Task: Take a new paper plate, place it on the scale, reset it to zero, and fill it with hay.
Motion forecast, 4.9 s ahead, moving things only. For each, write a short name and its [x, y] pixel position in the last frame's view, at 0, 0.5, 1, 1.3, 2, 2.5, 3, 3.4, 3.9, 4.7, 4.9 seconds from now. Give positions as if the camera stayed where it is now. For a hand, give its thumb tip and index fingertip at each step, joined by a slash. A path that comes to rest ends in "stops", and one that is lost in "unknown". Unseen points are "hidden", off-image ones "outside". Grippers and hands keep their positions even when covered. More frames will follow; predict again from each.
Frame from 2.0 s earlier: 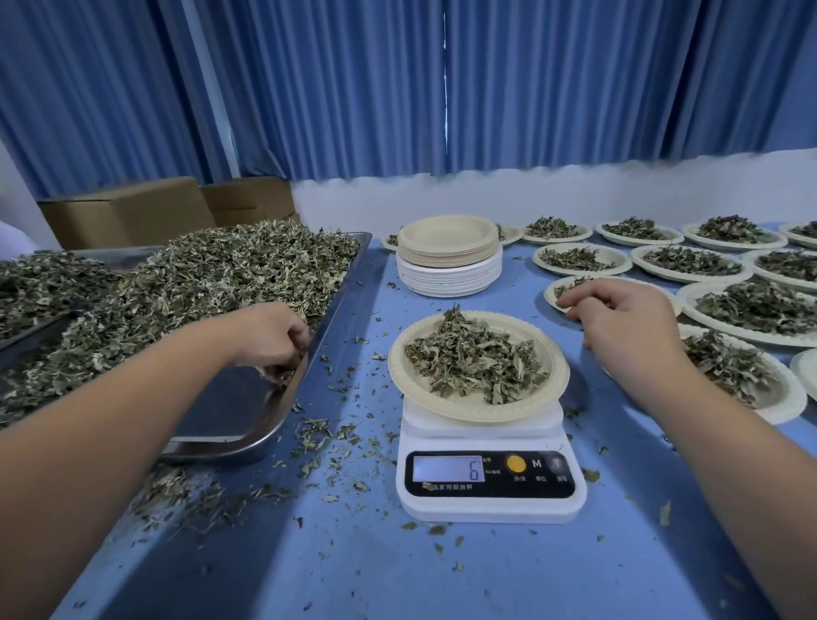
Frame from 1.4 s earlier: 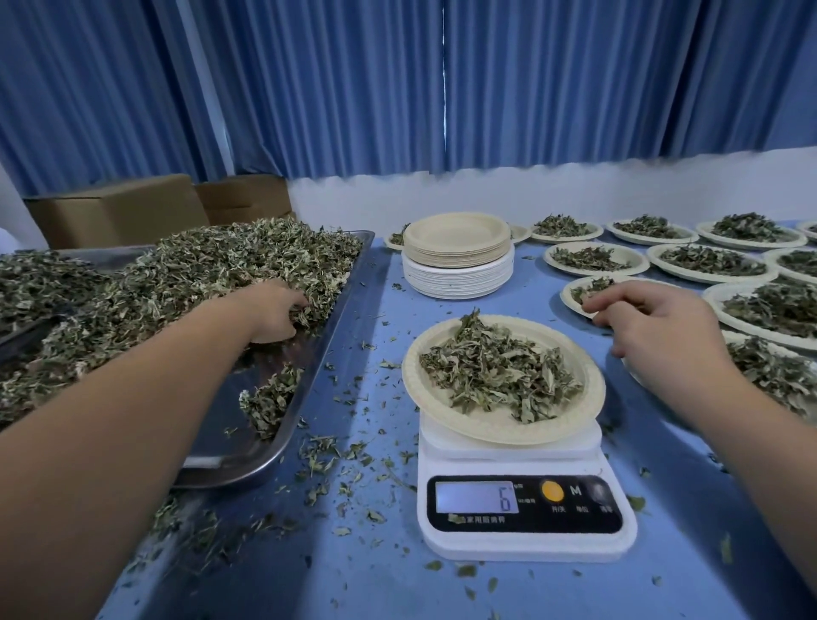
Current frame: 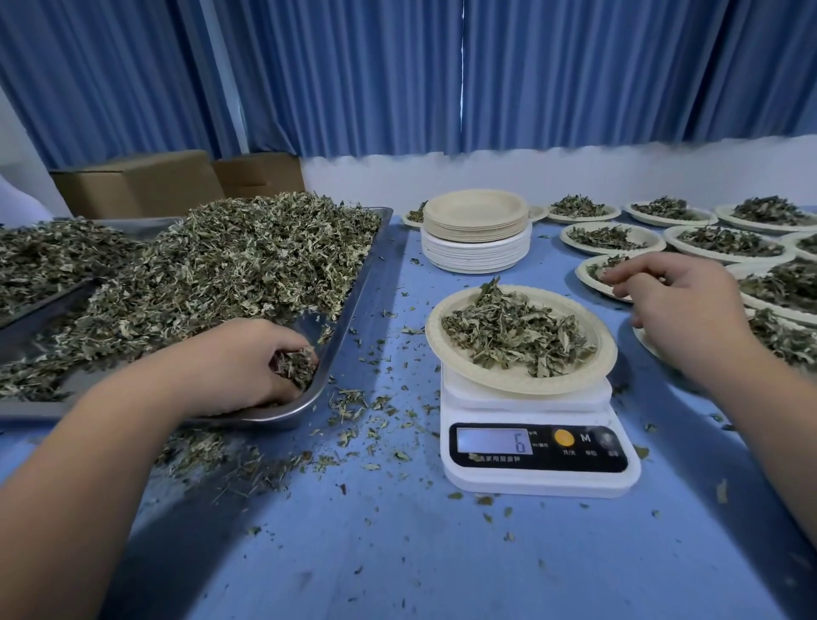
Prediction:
beige paper plate: [521, 339] [521, 339] [521, 339] [521, 339] [521, 339] [521, 339] [521, 339] [521, 339] [521, 339] [613, 322] outside
handful of hay: [292, 367] [301, 332] [294, 326] [302, 275] [518, 310] hidden hidden hidden hidden hidden hidden
left hand: [304, 392]/[316, 370] [307, 322]/[301, 322] [296, 317]/[295, 327] [308, 270]/[310, 291] [551, 277]/[546, 247] [400, 300]/[409, 290] [418, 304]/[419, 288] [410, 303]/[415, 306] [408, 293]/[396, 336] [504, 325]/[530, 318] [670, 347]/[707, 329]
right hand: [632, 283]/[600, 281] [636, 284]/[605, 282] [637, 281]/[605, 280] [628, 275]/[598, 275] [629, 277]/[599, 276] [631, 278]/[600, 277] [610, 261]/[603, 292] [608, 266]/[618, 314] [605, 274]/[615, 320] [732, 294]/[705, 324] outside

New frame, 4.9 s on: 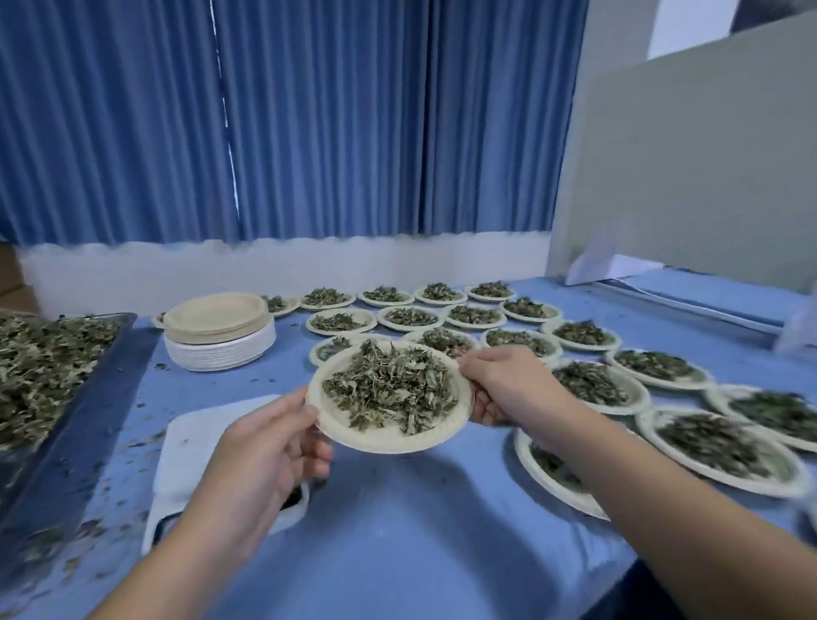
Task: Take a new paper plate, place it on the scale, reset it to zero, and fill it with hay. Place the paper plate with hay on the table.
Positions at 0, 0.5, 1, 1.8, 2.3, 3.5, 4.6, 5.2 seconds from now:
beige paper plate: [389, 395] [738, 401] outside outside outside hidden hidden hidden
beige paper plate: [216, 312] [216, 312] [216, 312] [216, 312] [216, 312] [239, 308] [234, 293] [232, 370]
left hand: [318, 411]/[336, 396] [639, 405]/[659, 387] outside outside [606, 382]/[622, 369] [108, 401]/[118, 407] [111, 411]/[108, 426] [110, 416]/[113, 427]
right hand: [461, 367]/[452, 384] [792, 390]/[782, 396] outside outside [754, 370]/[770, 397] [237, 327]/[238, 307] [230, 308]/[228, 313] [243, 404]/[227, 403]

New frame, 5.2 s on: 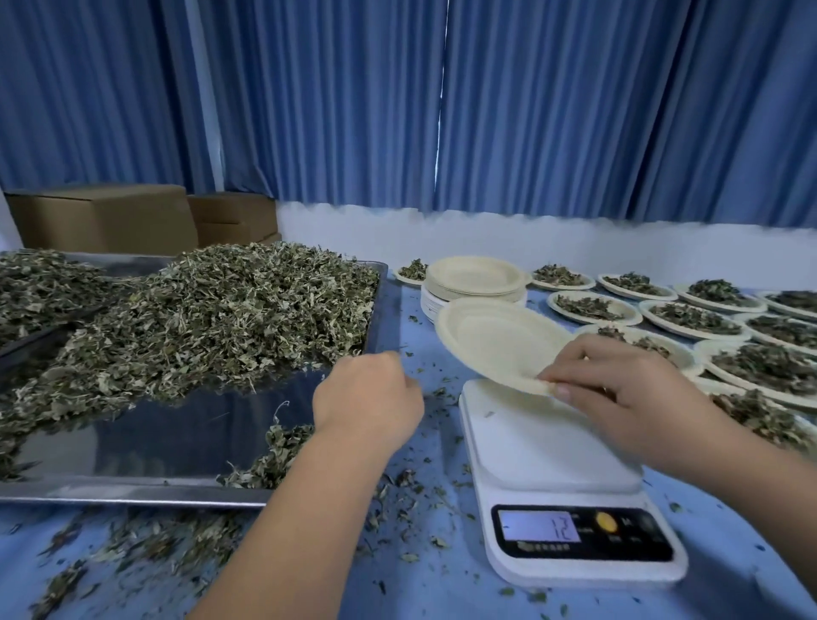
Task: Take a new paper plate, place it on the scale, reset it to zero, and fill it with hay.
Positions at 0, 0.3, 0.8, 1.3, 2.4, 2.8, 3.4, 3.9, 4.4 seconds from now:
beige paper plate: [511, 344] [544, 411] [548, 417] stops
left hand: [403, 366]/[398, 376] [406, 373]/[405, 384] [406, 372]/[406, 386] [412, 380]/[413, 398] [455, 372]/[467, 377] [464, 372]/[463, 372] [450, 354]/[455, 365] [341, 331]/[325, 303] [388, 306]/[356, 311]
right hand: [554, 392]/[532, 386] [594, 457]/[565, 450] [620, 344]/[603, 356] [646, 346]/[625, 341] [664, 543]/[719, 570] [673, 545]/[738, 556] [651, 351]/[664, 396] [643, 345]/[641, 383] [643, 347]/[640, 382]

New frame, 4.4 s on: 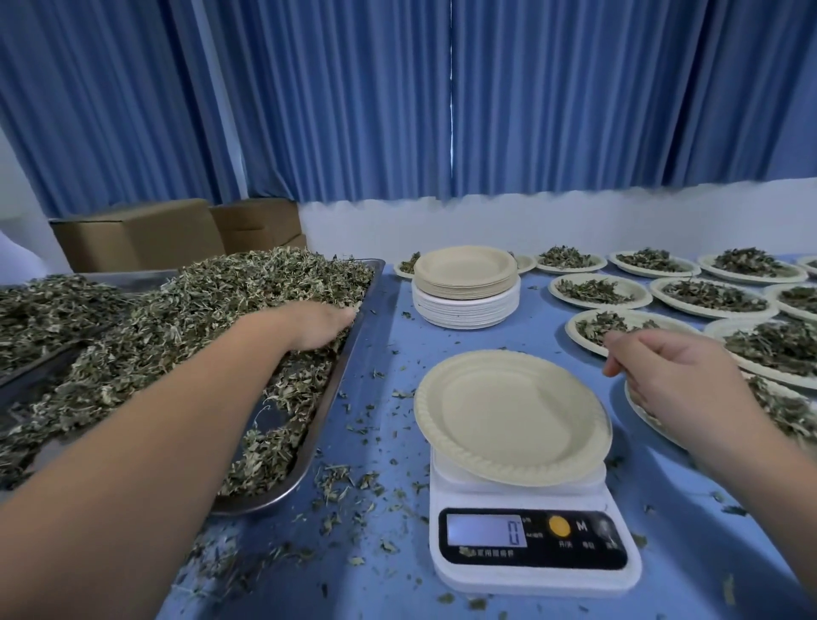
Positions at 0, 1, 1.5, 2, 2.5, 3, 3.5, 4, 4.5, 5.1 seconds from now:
handful of hay: [306, 362] hidden hidden [274, 443] [328, 367] [518, 361] [502, 414] stops
left hand: [358, 306]/[335, 312] [320, 430]/[318, 427] [331, 432]/[286, 481] [299, 392]/[270, 442] [345, 308]/[328, 352] [569, 357]/[542, 360] [372, 336]/[388, 342] [331, 375]/[344, 388] [296, 346]/[299, 369] [275, 377]/[281, 366]
right hand: [606, 333]/[605, 371] [614, 329]/[613, 372] [613, 334]/[612, 379] [608, 336]/[606, 373] [604, 334]/[603, 372] [610, 331]/[611, 376] [614, 329]/[614, 375] [612, 338]/[616, 384] [604, 344]/[609, 392] [589, 347]/[599, 395]

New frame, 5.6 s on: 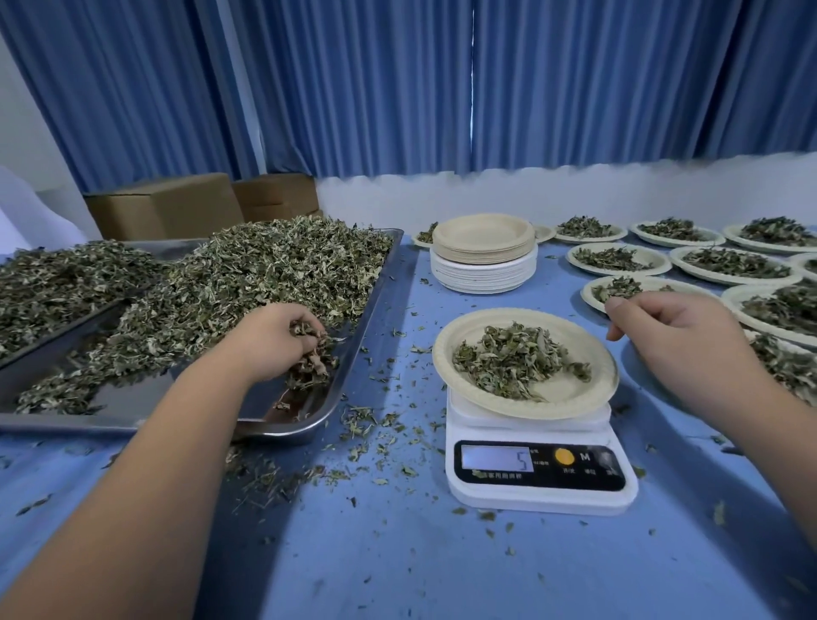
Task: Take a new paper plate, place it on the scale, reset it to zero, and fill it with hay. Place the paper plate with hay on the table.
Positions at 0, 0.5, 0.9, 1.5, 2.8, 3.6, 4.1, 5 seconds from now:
beige paper plate: [525, 362] [525, 362] [525, 362] [525, 362] [522, 363] [691, 390] outside outside
handful of hay: [313, 348] [343, 291] [514, 314] [526, 317] hidden hidden hidden hidden
left hand: [314, 337]/[324, 334] [355, 285]/[374, 282] [525, 302]/[541, 290] [417, 295]/[426, 291] [441, 320]/[424, 364] [577, 335]/[638, 350] outside outside
right hand: [607, 299]/[612, 342] [615, 296]/[616, 340] [613, 294]/[616, 338] [612, 295]/[616, 342] [596, 329]/[602, 371] outside outside outside

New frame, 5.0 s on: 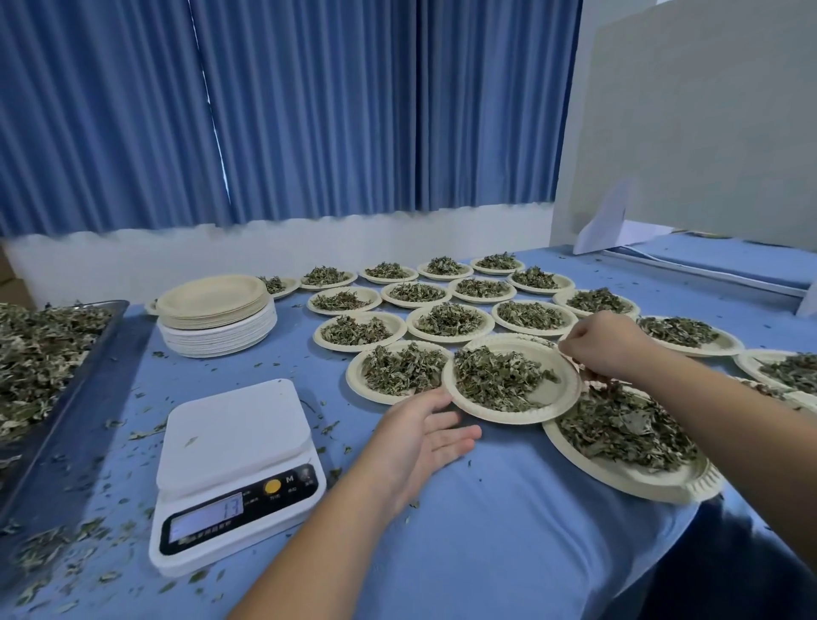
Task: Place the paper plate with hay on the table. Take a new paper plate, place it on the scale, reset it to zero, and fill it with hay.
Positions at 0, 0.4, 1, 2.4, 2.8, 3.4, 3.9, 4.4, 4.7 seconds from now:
beige paper plate: [211, 295] [211, 295] [211, 295] [185, 277] [182, 324] [229, 414] [239, 414] stops
left hand: [453, 394]/[459, 392] [394, 380]/[398, 365] [95, 420]/[130, 422] [114, 431]/[127, 445] [110, 431]/[127, 448] [109, 432]/[128, 445] [105, 424]/[127, 434] [24, 384]/[6, 380] [57, 383]/[41, 412]
right hand: [565, 345]/[576, 363] [487, 320]/[482, 336] [253, 340]/[258, 359] [204, 291]/[217, 302] [216, 350]/[208, 347] [271, 434]/[245, 446] [307, 327]/[295, 343] [309, 332]/[301, 355] [309, 331]/[302, 357]

